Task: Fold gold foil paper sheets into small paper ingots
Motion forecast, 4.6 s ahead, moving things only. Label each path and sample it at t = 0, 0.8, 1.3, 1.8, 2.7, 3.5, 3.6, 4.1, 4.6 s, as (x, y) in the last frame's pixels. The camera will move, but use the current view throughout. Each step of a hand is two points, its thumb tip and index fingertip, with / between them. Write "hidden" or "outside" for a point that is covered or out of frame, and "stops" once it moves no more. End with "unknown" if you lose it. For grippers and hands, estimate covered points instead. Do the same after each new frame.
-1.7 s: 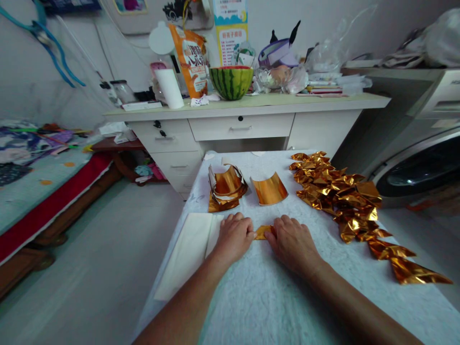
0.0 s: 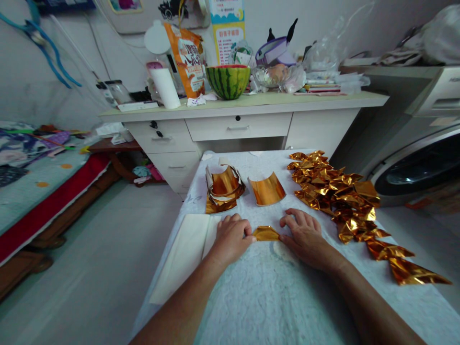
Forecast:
folded gold foil ingot: (266, 233) (269, 232) (270, 232) (273, 229) (269, 220) stops
left hand: (252, 239)/(249, 237) (255, 237)/(255, 238) (266, 238)/(257, 245) (263, 234)/(258, 242) (252, 222)/(251, 232) (256, 225)/(258, 219) (255, 224)/(257, 219) (254, 219)/(257, 218) (255, 219)/(257, 221)
right hand: (284, 234)/(281, 226) (275, 236)/(276, 235) (269, 236)/(271, 238) (273, 233)/(275, 240) (284, 220)/(292, 231) (279, 224)/(278, 218) (278, 227)/(277, 218) (281, 227)/(278, 222) (281, 221)/(281, 226)

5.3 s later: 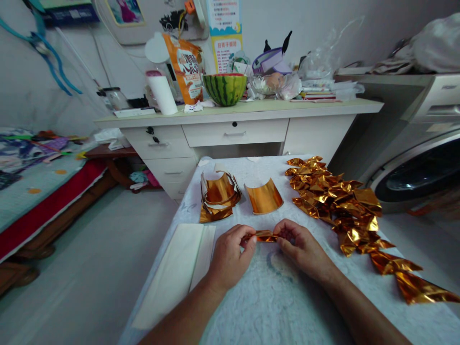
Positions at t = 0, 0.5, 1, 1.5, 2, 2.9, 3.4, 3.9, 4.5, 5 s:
folded gold foil ingot: (265, 236) (262, 240) (263, 245) (262, 245) (264, 252) (267, 240) (267, 239) (269, 242) stops
left hand: (254, 238)/(258, 238) (249, 237)/(256, 238) (250, 242)/(257, 245) (248, 237)/(249, 238) (250, 235)/(250, 237) (257, 240)/(255, 236) (257, 238)/(256, 237) (258, 242)/(256, 241) stops
right hand: (276, 240)/(277, 239) (275, 243)/(272, 244) (274, 242)/(273, 245) (277, 252)/(274, 244) (279, 256)/(275, 249) (281, 246)/(278, 242) (283, 244)/(278, 241) (282, 246)/(281, 244) (279, 248)/(283, 250) (280, 245)/(281, 246)

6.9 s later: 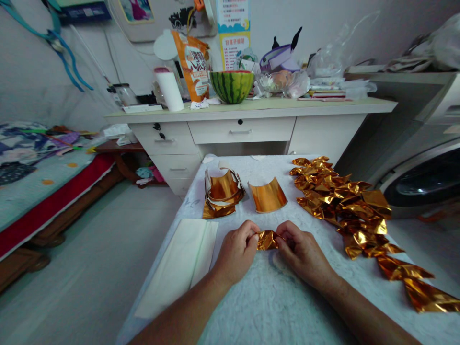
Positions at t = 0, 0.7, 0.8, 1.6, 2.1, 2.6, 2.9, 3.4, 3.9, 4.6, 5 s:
folded gold foil ingot: (267, 240) (268, 239) (268, 239) (267, 241) (266, 237) (267, 230) (290, 204) (319, 188) hidden hidden hidden
left hand: (256, 236)/(260, 238) (257, 236)/(261, 237) (257, 236)/(261, 239) (257, 235)/(260, 240) (252, 233)/(254, 233) (251, 223)/(253, 222) (254, 227)/(254, 224) (257, 235)/(257, 228) (258, 237)/(259, 233) stops
right hand: (277, 240)/(277, 242) (278, 237)/(277, 238) (278, 238)/(276, 236) (278, 240)/(274, 239) (279, 247)/(275, 236) (285, 242)/(281, 242) (300, 221)/(299, 218) (320, 213)/(325, 201) (329, 206)/(338, 182) (302, 217)/(301, 214) (289, 220)/(290, 223)

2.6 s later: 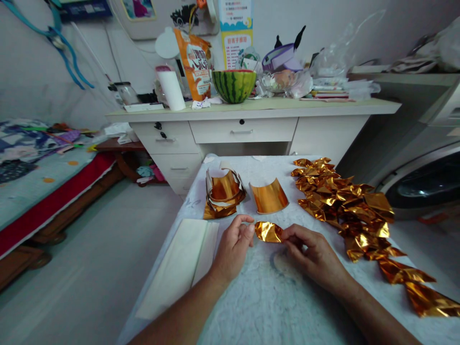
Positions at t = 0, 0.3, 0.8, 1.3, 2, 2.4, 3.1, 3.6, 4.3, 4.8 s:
folded gold foil ingot: (268, 232) (291, 206) (321, 190) hidden hidden hidden hidden hidden hidden hidden
gold foil sheet: (269, 197) (269, 197) (269, 197) (269, 197) (269, 197) (269, 197) (270, 197) (272, 191) (279, 228) (281, 231)
left hand: (252, 224)/(254, 224) (256, 228)/(255, 226) (258, 236)/(258, 230) (259, 239)/(261, 234) (260, 240)/(261, 236) (260, 239)/(261, 238) (259, 241)/(262, 241) (260, 240)/(262, 241) (260, 240)/(254, 225) (253, 240)/(258, 239)
right hand: (287, 244)/(282, 244) (302, 223)/(300, 220) (323, 215)/(327, 203) (332, 208)/(340, 185) (304, 219)/(303, 216) (290, 221)/(291, 225) (288, 199)/(289, 206) (294, 194)/(292, 203) (308, 215)/(307, 216) (317, 214)/(316, 213)

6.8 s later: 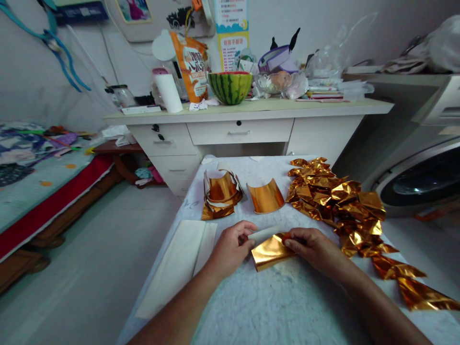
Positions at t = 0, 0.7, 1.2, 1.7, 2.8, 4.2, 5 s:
left hand: (255, 242)/(258, 232) (252, 228)/(257, 226) (255, 237)/(250, 244) (256, 235)/(248, 245) (256, 234)/(255, 245) (249, 238)/(250, 243) (249, 238)/(249, 242)
right hand: (283, 242)/(286, 253) (285, 230)/(288, 217) (285, 233)/(283, 221) (285, 234)/(288, 239) (283, 235)/(288, 240) (279, 236)/(285, 227) (280, 236)/(283, 226)

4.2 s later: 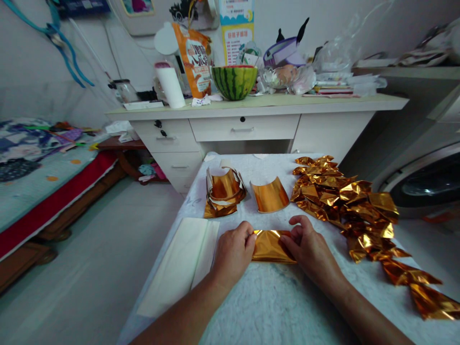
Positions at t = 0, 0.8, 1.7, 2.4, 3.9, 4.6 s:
gold foil sheet: (272, 245) (273, 246) (273, 245) (270, 245) (265, 245) (262, 247)
left hand: (252, 237)/(253, 243) (252, 238)/(252, 242) (254, 235)/(253, 241) (250, 237)/(251, 241) (258, 249)/(261, 244) (252, 260)/(261, 243)
right hand: (283, 236)/(289, 227) (284, 237)/(288, 226) (284, 237)/(286, 236) (283, 236)/(284, 228) (271, 248)/(268, 252) (257, 255)/(267, 245)

